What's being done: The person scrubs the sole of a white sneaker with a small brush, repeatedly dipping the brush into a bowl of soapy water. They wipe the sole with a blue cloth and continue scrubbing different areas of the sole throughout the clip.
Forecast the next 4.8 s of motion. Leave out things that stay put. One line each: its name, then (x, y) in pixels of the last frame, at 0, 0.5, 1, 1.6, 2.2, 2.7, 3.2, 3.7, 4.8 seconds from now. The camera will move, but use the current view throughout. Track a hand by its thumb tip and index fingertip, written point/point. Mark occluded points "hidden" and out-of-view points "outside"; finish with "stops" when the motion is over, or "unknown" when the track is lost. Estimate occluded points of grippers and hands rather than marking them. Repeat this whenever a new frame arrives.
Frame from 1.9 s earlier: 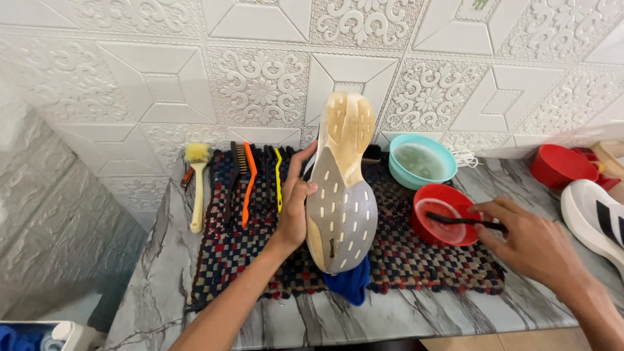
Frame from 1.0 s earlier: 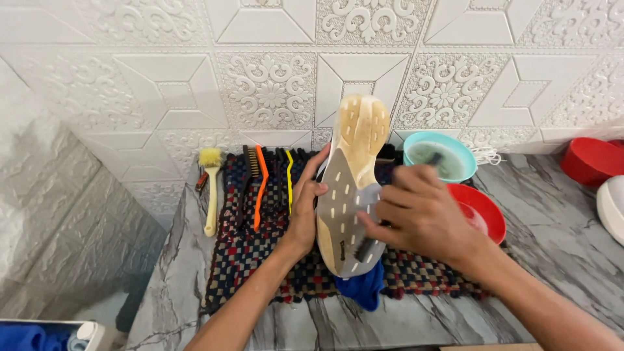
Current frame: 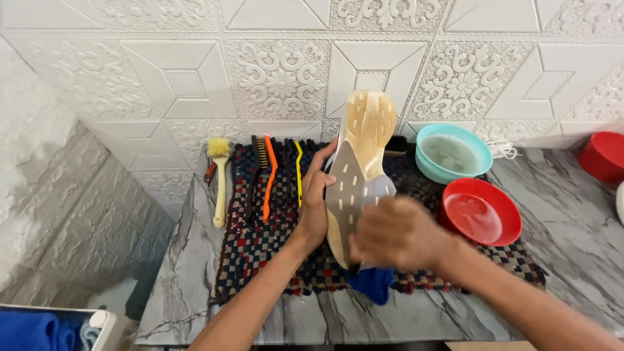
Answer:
small black scrubbing brush: (375, 244) (378, 243) (389, 214) (495, 122) (481, 146) (476, 148) (480, 148) (484, 134) (504, 208)
right hand: (349, 234)/(369, 234) (360, 222)/(372, 229) (357, 215)/(370, 214) (504, 132)/(502, 121) (491, 149)/(485, 141) (481, 153)/(479, 148) (485, 151)/(482, 146) (488, 139)/(486, 132) (521, 223)/(516, 207)

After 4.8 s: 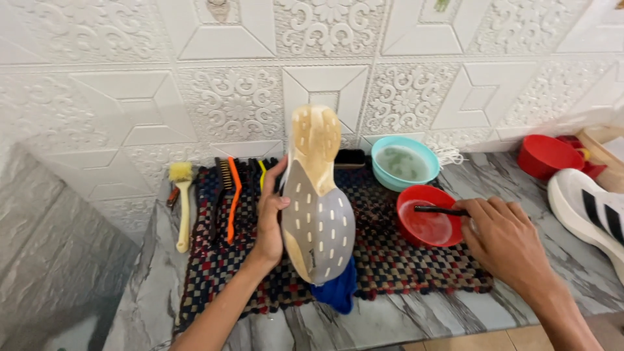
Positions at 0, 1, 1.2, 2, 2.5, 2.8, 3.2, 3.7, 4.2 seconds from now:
small black scrubbing brush: (450, 212) (371, 203) (352, 201) (336, 252) (338, 250) (337, 249) (343, 230) (350, 206) (347, 208)
left hand: (286, 197)/(289, 160) (299, 189)/(307, 159) (298, 189)/(306, 160) (298, 191)/(306, 159) (297, 188)/(306, 160) (296, 190)/(305, 161) (299, 191)/(306, 163) (299, 188)/(306, 158) (301, 190)/(310, 157)
right hand: (466, 223)/(460, 209) (309, 274)/(332, 254) (324, 229)/(344, 212) (309, 257)/(335, 241) (316, 259)/(340, 240) (317, 255)/(342, 236) (307, 276)/(328, 260) (317, 233)/(335, 218) (308, 252)/(331, 236)

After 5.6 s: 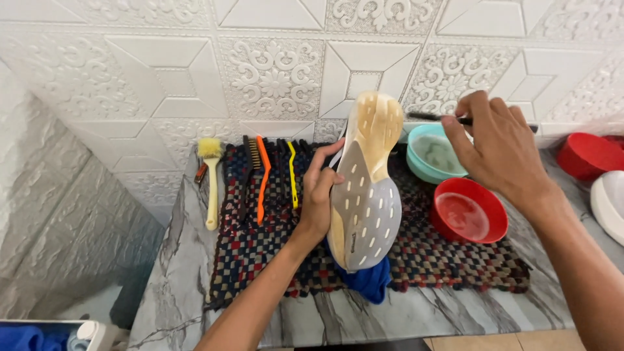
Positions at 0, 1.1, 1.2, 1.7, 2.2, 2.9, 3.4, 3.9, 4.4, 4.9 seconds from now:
small black scrubbing brush: (466, 121) (489, 207) (502, 191) (401, 181) (364, 236) (371, 230) (395, 212) (404, 221) (398, 210) (400, 202)
right hand: (446, 120)/(463, 116) (500, 222)/(495, 203) (518, 204)/(515, 188) (365, 182)/(384, 195) (332, 232)/(357, 236) (347, 216)/(364, 220) (360, 214)/(375, 223) (366, 226)/(384, 232) (388, 160)/(404, 180) (368, 205)/(380, 215)

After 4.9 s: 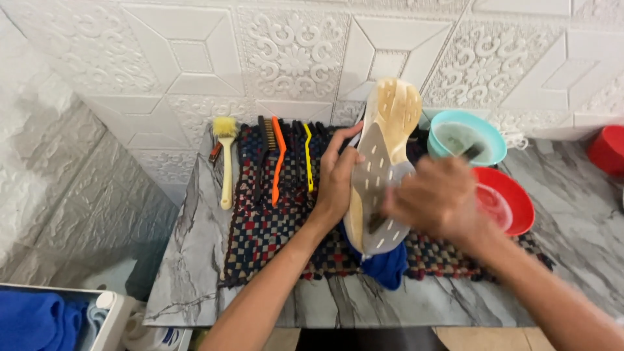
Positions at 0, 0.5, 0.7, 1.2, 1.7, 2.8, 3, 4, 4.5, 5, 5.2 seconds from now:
small black scrubbing brush: (425, 188) (412, 215) (416, 223) (457, 220) (500, 151) (521, 143) (545, 165) (410, 232) (406, 233) (404, 238) (425, 219)
right hand: (391, 190)/(403, 201) (382, 209)/(396, 224) (380, 219)/(395, 234) (428, 215)/(440, 224) (502, 173)/(504, 150) (527, 149)/(525, 135) (555, 175)/(557, 161) (383, 248)/(402, 240) (376, 248)/(399, 239) (372, 263)/(399, 250) (388, 229)/(436, 248)

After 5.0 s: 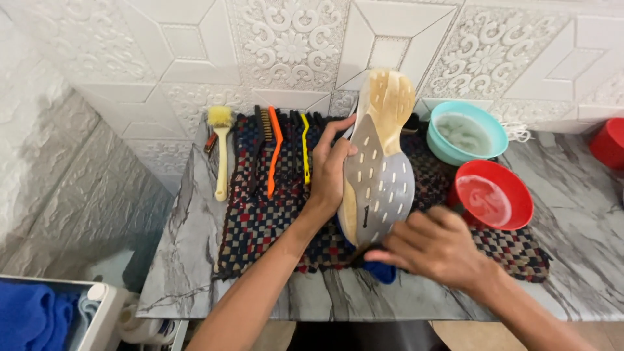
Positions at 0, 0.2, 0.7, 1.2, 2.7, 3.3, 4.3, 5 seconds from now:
small black scrubbing brush: (398, 233) (420, 214) (427, 206) (413, 194) (427, 218) (386, 244) (389, 225) (425, 151)
right hand: (365, 258)/(392, 245) (382, 224)/(431, 242) (380, 223)/(410, 212) (375, 206)/(431, 209) (383, 232)/(413, 225) (352, 260)/(389, 248) (364, 250)/(397, 233) (387, 181)/(412, 163)

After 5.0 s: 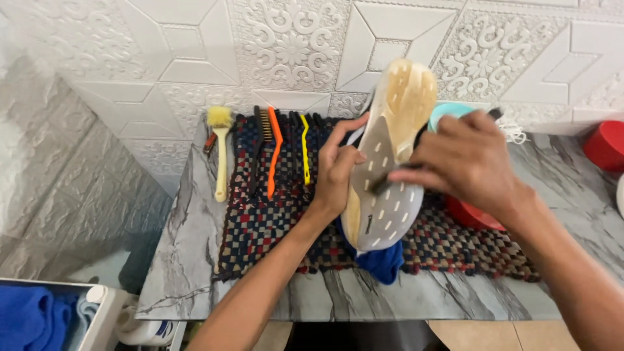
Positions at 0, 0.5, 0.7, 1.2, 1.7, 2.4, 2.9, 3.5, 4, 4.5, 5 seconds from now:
white sneaker with grey and tan sole: (388, 158) (388, 159) (385, 161) (384, 160) (382, 160) (378, 164) (382, 161) (376, 164) (371, 162) (377, 162) (383, 161)
small black scrubbing brush: (432, 154) (510, 112) (492, 140) (515, 195) (516, 182) (416, 159) (469, 142) (440, 165) (383, 199) (382, 199) (385, 207)
left hand: (360, 151)/(371, 126) (357, 152)/(368, 120) (353, 153)/(364, 123) (350, 153)/(357, 123) (350, 152)/(357, 123) (347, 157)/(353, 124) (353, 154)/(356, 120) (347, 150)/(352, 125) (342, 148)/(345, 129) (347, 152)/(353, 128) (355, 153)/(358, 127)
right hand: (393, 183)/(418, 166) (526, 123)/(524, 115) (499, 144)/(498, 138) (524, 207)/(522, 191) (537, 189)/(515, 180) (376, 167)/(401, 174) (456, 119)/(460, 154) (448, 199)/(442, 162) (386, 233)/(384, 195) (383, 234)/(383, 196) (386, 244)/(392, 206)

